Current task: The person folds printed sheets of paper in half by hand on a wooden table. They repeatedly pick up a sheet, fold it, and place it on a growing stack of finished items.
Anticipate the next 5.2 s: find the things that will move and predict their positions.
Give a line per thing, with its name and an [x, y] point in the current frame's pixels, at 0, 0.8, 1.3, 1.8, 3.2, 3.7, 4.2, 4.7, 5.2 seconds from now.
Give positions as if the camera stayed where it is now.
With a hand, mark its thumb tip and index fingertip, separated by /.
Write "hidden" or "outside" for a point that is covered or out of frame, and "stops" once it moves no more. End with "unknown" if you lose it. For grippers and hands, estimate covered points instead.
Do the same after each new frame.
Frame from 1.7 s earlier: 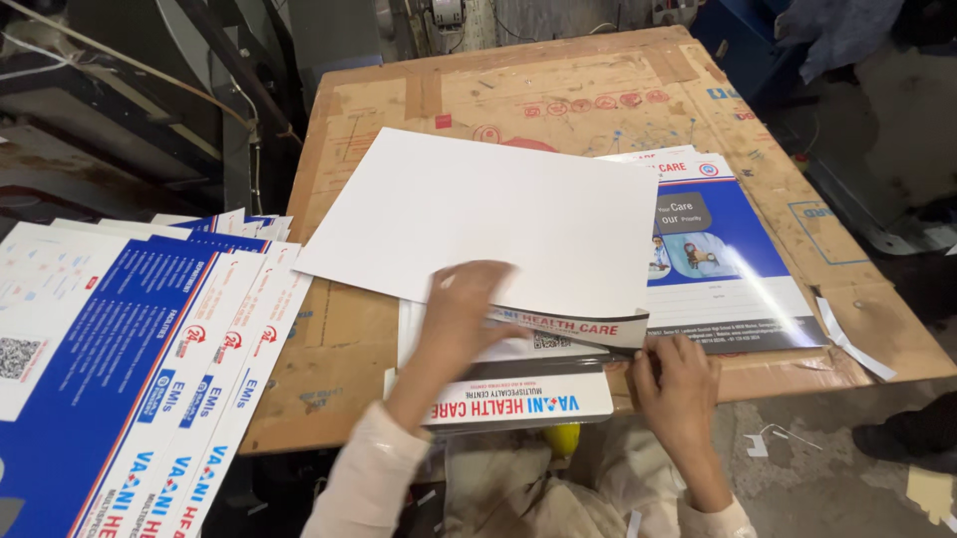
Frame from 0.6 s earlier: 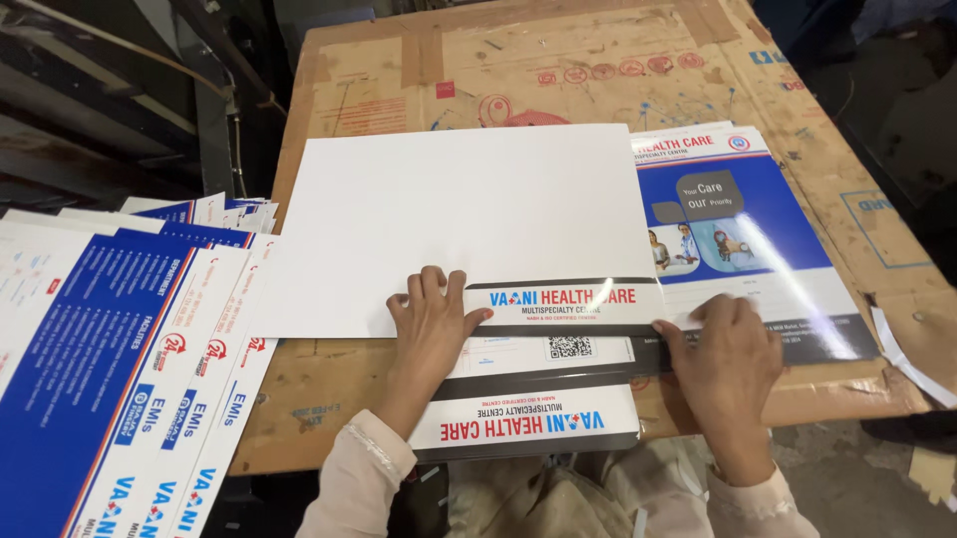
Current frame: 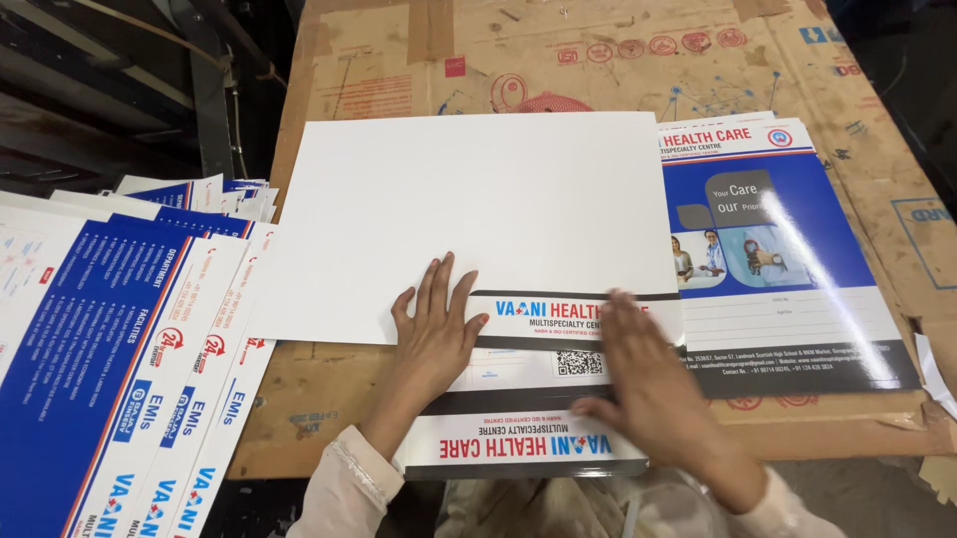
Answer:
printed folder sheet: [471, 229] [482, 246] [512, 290] [330, 272] outside stops
printed folder sheet: [748, 276] [748, 276] [748, 276] [748, 276] [639, 279] [687, 178] [565, 152] [494, 233] [486, 241]
left hand: [480, 316]/[468, 275] [464, 334]/[457, 287] [394, 382]/[297, 318] [283, 507]/[251, 443] [465, 474]/[417, 408] [442, 477]/[395, 392] [586, 377]/[629, 328] [537, 360]/[529, 343] [571, 332]/[558, 276]
right hand: [569, 404]/[610, 303] [641, 423]/[652, 340] [747, 388]/[741, 370] unknown

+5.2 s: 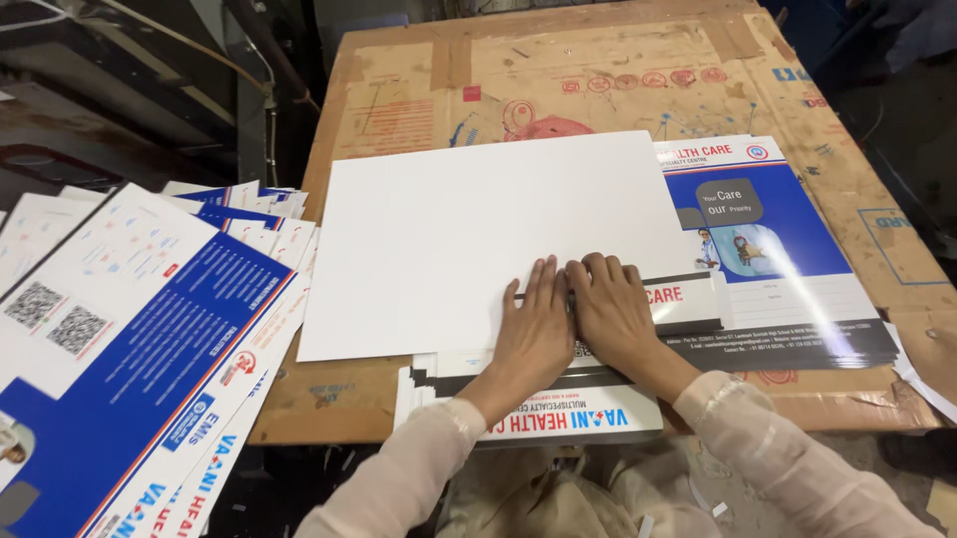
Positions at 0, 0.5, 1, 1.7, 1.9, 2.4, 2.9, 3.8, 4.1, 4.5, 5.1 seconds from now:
printed folder sheet: [493, 242] [503, 246] [718, 200] [716, 208] [715, 208] [698, 205] [683, 210] [658, 203] [656, 201] [652, 206] [523, 225]
small white tape backing strip: hidden hidden hidden hidden hidden hidden hidden hidden hidden [928, 445] [802, 359]
left hand: [568, 315]/[558, 266] [512, 331]/[488, 283] [542, 316]/[508, 261] [582, 343]/[570, 319] [584, 350]/[569, 305] [578, 363]/[585, 345] [576, 358]/[576, 350] [568, 358]/[570, 355] [570, 358]/[570, 355] [573, 358]/[566, 348] [585, 407]/[572, 352]
right hand: [581, 295]/[578, 268] [704, 309]/[723, 302] [634, 378]/[615, 366] [597, 348]/[602, 325] [596, 352]/[602, 329] [610, 355]/[614, 348] [590, 354]/[589, 346] [593, 358]/[591, 347] [590, 361]/[593, 350] [882, 422]/[889, 419] [678, 387]/[681, 372]

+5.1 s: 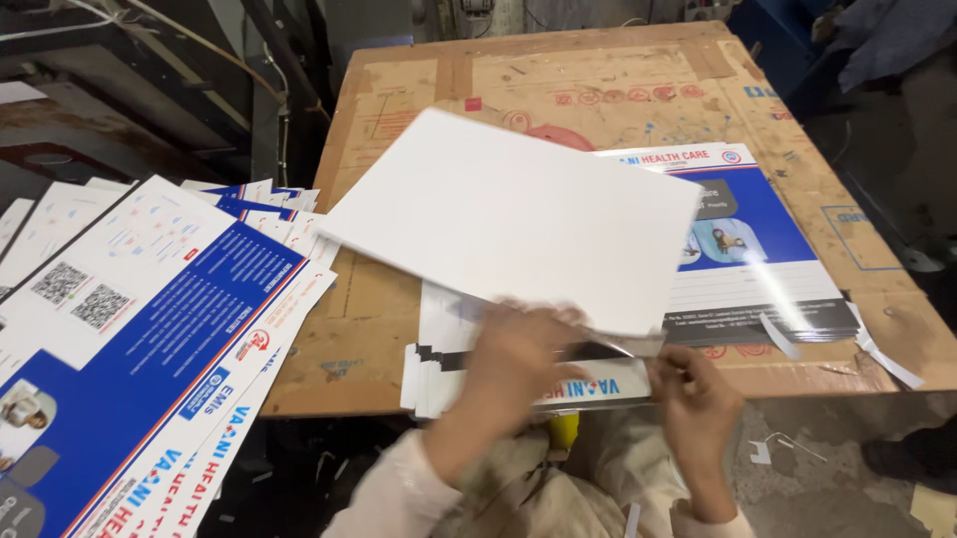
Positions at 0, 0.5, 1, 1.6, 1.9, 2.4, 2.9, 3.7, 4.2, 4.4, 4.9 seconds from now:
printed folder sheet: [516, 221] [502, 219] [489, 231] [481, 229] [473, 232] [487, 228] [491, 220] [392, 262] [80, 408] [56, 436] [14, 403]
left hand: [576, 373]/[564, 320] [503, 296]/[480, 271] [506, 302]/[490, 268] [505, 301]/[492, 268] [496, 307]/[490, 265] [550, 321]/[549, 276] [376, 350]/[334, 303] [118, 400]/[79, 360] outside outside outside
right hand: [662, 361]/[664, 347] [670, 338]/[681, 335] [666, 330]/[671, 322] [508, 386]/[525, 303] [584, 350]/[619, 273] [615, 340]/[633, 278] [668, 308]/[647, 268] [603, 188]/[603, 134] [570, 225]/[568, 171] [619, 252]/[618, 202] [622, 346]/[627, 280]

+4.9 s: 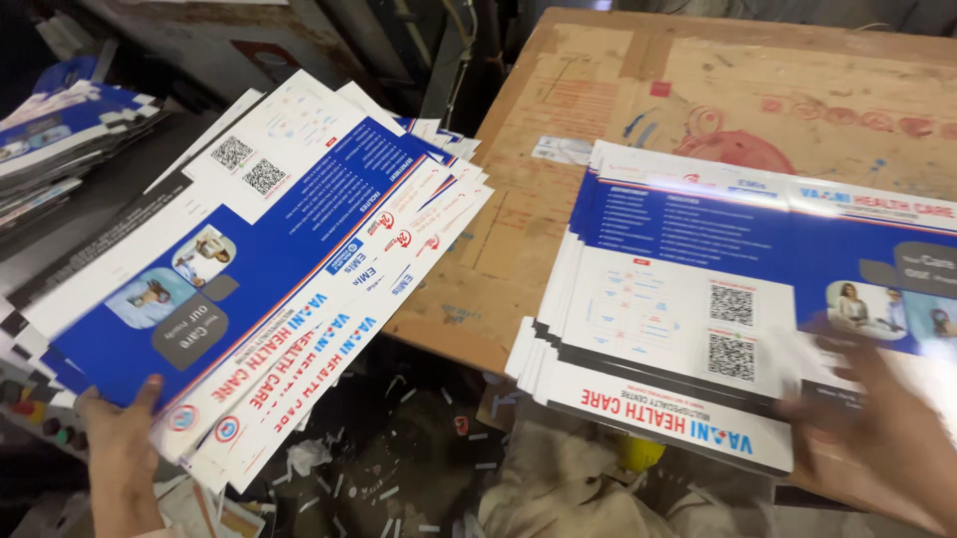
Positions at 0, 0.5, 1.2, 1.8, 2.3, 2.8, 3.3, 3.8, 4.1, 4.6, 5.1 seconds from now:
printed folder sheet: [217, 254] [276, 215] stops
printed folder sheet: [785, 291] [803, 307] outside [805, 218] [748, 215] [741, 215] [859, 208] outside [940, 232] outside [919, 216]
left hand: [158, 373]/[119, 373] [557, 435]/[537, 338] [861, 327]/outside [823, 419]/[844, 395] [770, 308]/[740, 282] [734, 288]/[731, 250] [757, 289]/[783, 237] [708, 367]/[723, 345] [727, 368]/[717, 350] [726, 377]/[752, 326] [731, 352]/[740, 342]
right hand: [781, 409]/[815, 339] [746, 454]/[733, 400] [802, 443]/[815, 420] [943, 487]/[922, 419] [828, 330]/[850, 328] [869, 340]/[888, 320] [944, 412]/outside [736, 379]/[735, 363] [750, 372]/[745, 359] [758, 375]/[765, 363] [763, 358]/[770, 341]

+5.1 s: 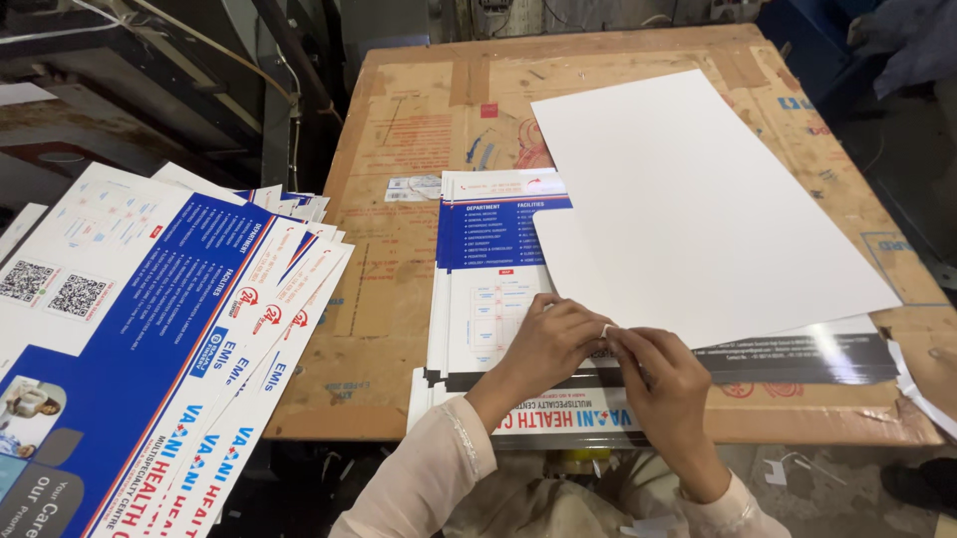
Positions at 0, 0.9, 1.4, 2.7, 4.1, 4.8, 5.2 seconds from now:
printed folder sheet: [680, 202] [645, 193] [634, 187] [563, 210] [507, 224] [519, 237] [516, 240]
left hand: [599, 344]/[603, 332] [590, 338]/[595, 337] [587, 334]/[597, 329] [596, 314]/[580, 268] [549, 291]/[536, 253] [592, 346]/[598, 301] [499, 325]/[498, 287]
right hand: [620, 345]/[620, 329] [615, 339]/[612, 331] [617, 337]/[617, 326] [690, 355]/[695, 346] [518, 399]/[565, 311] [646, 380]/[691, 312] [683, 380]/[676, 328]

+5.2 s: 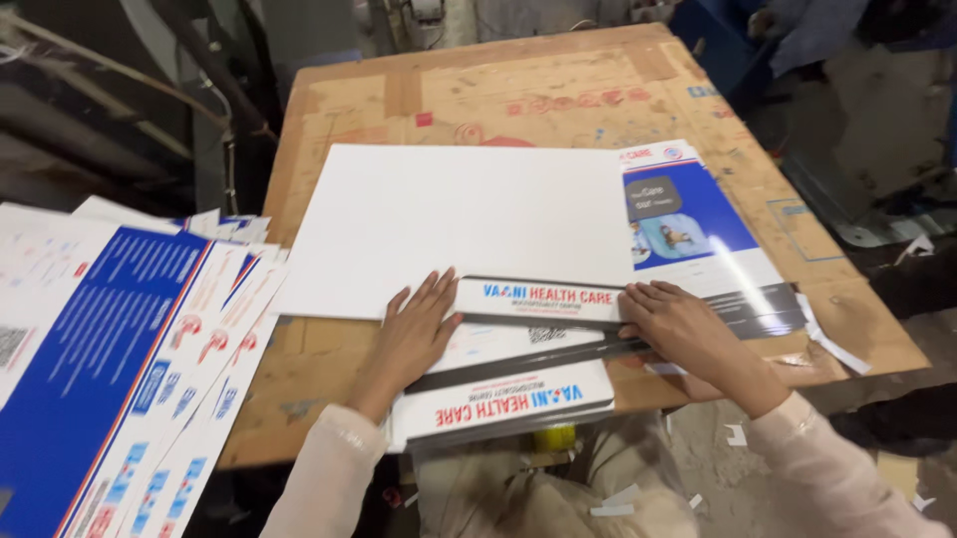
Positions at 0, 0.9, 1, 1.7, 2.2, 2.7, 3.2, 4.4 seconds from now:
printed folder sheet: [461, 232] [462, 314] [377, 334] outside outside stops
printed folder sheet: [680, 251] [680, 251] [680, 251] [680, 251] [570, 264] [577, 267] [631, 125] [464, 244]
left hand: [458, 319]/[454, 282] [173, 411]/[159, 381] [102, 435]/[97, 418] outside [449, 441]/[423, 369] [490, 464]/[431, 368] [661, 316]/[627, 220] [509, 303]/[511, 263]

